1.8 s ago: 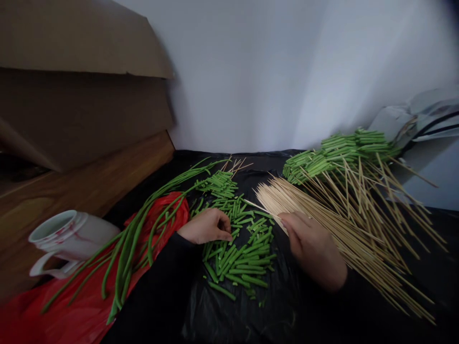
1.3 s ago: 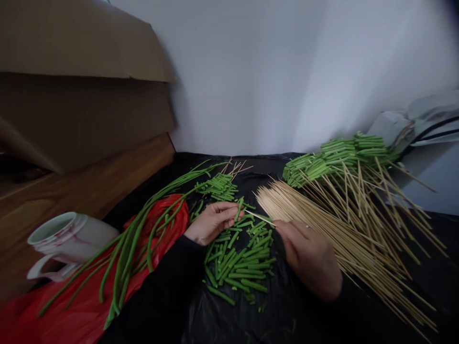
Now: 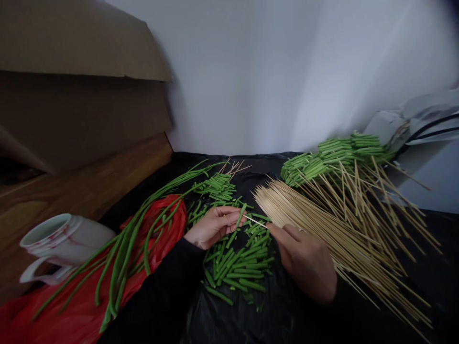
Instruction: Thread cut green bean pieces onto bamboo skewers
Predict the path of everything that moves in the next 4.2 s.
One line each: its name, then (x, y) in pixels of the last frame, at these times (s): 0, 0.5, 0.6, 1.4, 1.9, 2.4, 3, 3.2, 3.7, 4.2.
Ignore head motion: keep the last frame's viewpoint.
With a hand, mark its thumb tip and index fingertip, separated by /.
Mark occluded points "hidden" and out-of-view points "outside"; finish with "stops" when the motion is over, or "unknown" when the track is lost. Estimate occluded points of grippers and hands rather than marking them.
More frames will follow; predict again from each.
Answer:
bamboo skewer: (264, 226) (266, 226) (266, 226) (265, 227) (261, 226) (257, 226) (270, 217) (270, 216) (265, 220) (264, 221)
cut green bean piece: (241, 215) (244, 211) (244, 211) (247, 213) (250, 216) (262, 227) (274, 219) (273, 218) (269, 222) (269, 224)
left hand: (243, 215)/(245, 213) (245, 212)/(244, 212) (245, 212)/(244, 213) (249, 215)/(250, 220) (252, 218)/(251, 222) (263, 231)/(261, 232) (254, 242)/(251, 241) (247, 240)/(247, 239) (238, 211)/(239, 205) (238, 211)/(240, 204)
right hand: (277, 237)/(267, 226) (278, 236)/(268, 229) (277, 236)/(268, 230) (277, 237)/(265, 236) (270, 234)/(263, 237) (268, 236)/(263, 244) (282, 225)/(275, 226) (281, 226)/(275, 228) (279, 230)/(270, 229) (279, 231)/(269, 230)

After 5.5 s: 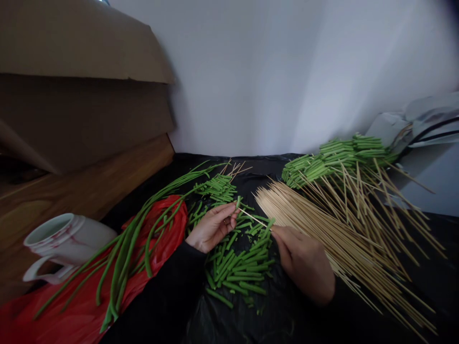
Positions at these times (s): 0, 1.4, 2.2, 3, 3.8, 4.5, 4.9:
cut green bean piece: (237, 205) (259, 223) (270, 220) (268, 223) (265, 225) stops
left hand: (237, 207)/(237, 207) (258, 222)/(258, 225) (241, 216)/(241, 216) (241, 211)/(239, 207) (238, 208)/(240, 207) (240, 210)/(241, 208) (242, 213)/(242, 213)

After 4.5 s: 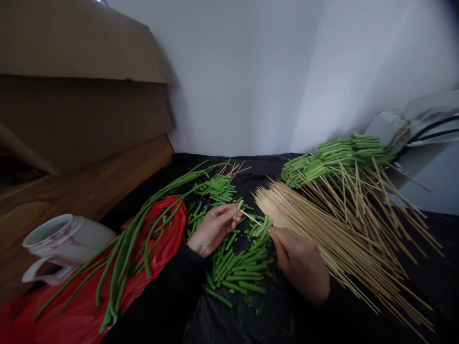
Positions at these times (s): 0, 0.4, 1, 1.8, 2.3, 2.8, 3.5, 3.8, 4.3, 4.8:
cut green bean piece: (238, 209) (240, 211) (255, 223) (264, 220) (266, 220) (265, 221) (261, 224) stops
left hand: (239, 210)/(240, 208) (241, 213)/(241, 213) (255, 225)/(253, 226) (241, 210)/(243, 212) (242, 224)/(240, 224) (238, 220)/(239, 221) (237, 210)/(238, 206) (237, 210)/(239, 207) stops
right hand: (278, 238)/(269, 243) (276, 240)/(267, 241) (272, 240)/(264, 245) (279, 232)/(271, 234) (281, 231)/(273, 233) (280, 232)/(271, 233) (276, 235)/(271, 243) stops

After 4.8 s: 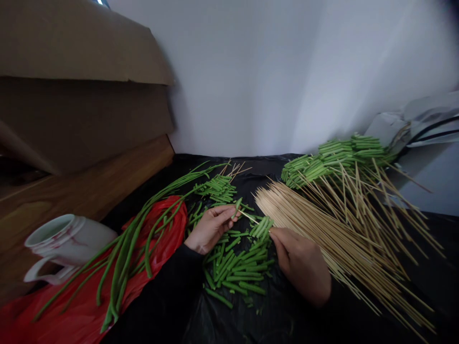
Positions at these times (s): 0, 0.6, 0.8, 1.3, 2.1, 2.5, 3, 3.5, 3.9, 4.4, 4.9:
cut green bean piece: (237, 208) (240, 212) (242, 213) (254, 226) (261, 219) (260, 220) (258, 223) (256, 225) stops
cut green bean piece: hidden hidden hidden hidden hidden hidden (233, 209) (234, 210) (236, 210) (237, 211) (241, 214)
left hand: (237, 210)/(239, 210) (241, 214)/(242, 216) (245, 217)/(245, 220) (254, 230)/(254, 230) (242, 237)/(243, 233) (243, 236)/(244, 238) (235, 210)/(236, 209) (235, 211)/(237, 209) (237, 213)/(239, 211) (238, 212)/(237, 212) (244, 216)/(243, 218)
right hand: (277, 238)/(269, 243) (276, 242)/(268, 246) (275, 242)/(266, 245) (272, 243)/(266, 251) (280, 233)/(271, 234) (279, 233)/(271, 236) (276, 236)/(269, 241) (275, 237)/(267, 241) (275, 240)/(267, 243) (275, 240)/(264, 239) (274, 240)/(265, 243)

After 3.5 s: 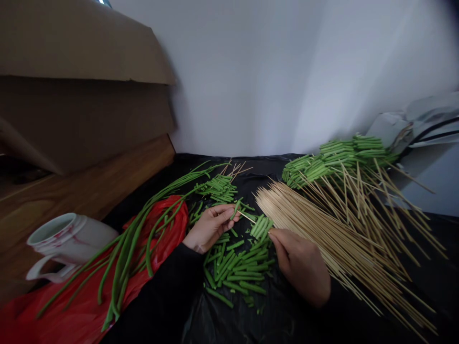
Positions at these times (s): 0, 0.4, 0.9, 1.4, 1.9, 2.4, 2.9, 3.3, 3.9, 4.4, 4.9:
cut green bean piece: (235, 209) (237, 210) (238, 211) (242, 213) (253, 224) (257, 220) (256, 220) (255, 221) (253, 223) stops
left hand: (236, 211)/(238, 208) (238, 212)/(240, 211) (239, 212)/(238, 211) (245, 215)/(244, 217) (255, 227)/(251, 227) (234, 222)/(237, 222) (236, 233)/(237, 233) (234, 210)/(234, 207) (236, 212)/(236, 210) (236, 214)/(239, 214) (240, 213)/(238, 211)

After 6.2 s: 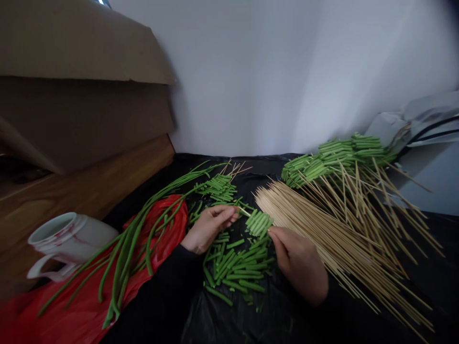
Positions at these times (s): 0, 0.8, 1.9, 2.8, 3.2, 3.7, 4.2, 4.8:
cut green bean piece: hidden hidden (234, 208) (238, 210) (240, 212) (246, 220) stops
left hand: (236, 210)/(239, 211) (228, 220)/(226, 222) (235, 211)/(236, 209) (237, 213)/(237, 215) (239, 215)/(239, 218) (245, 222)/(243, 223) (225, 203)/(226, 204) (229, 223)/(225, 221)

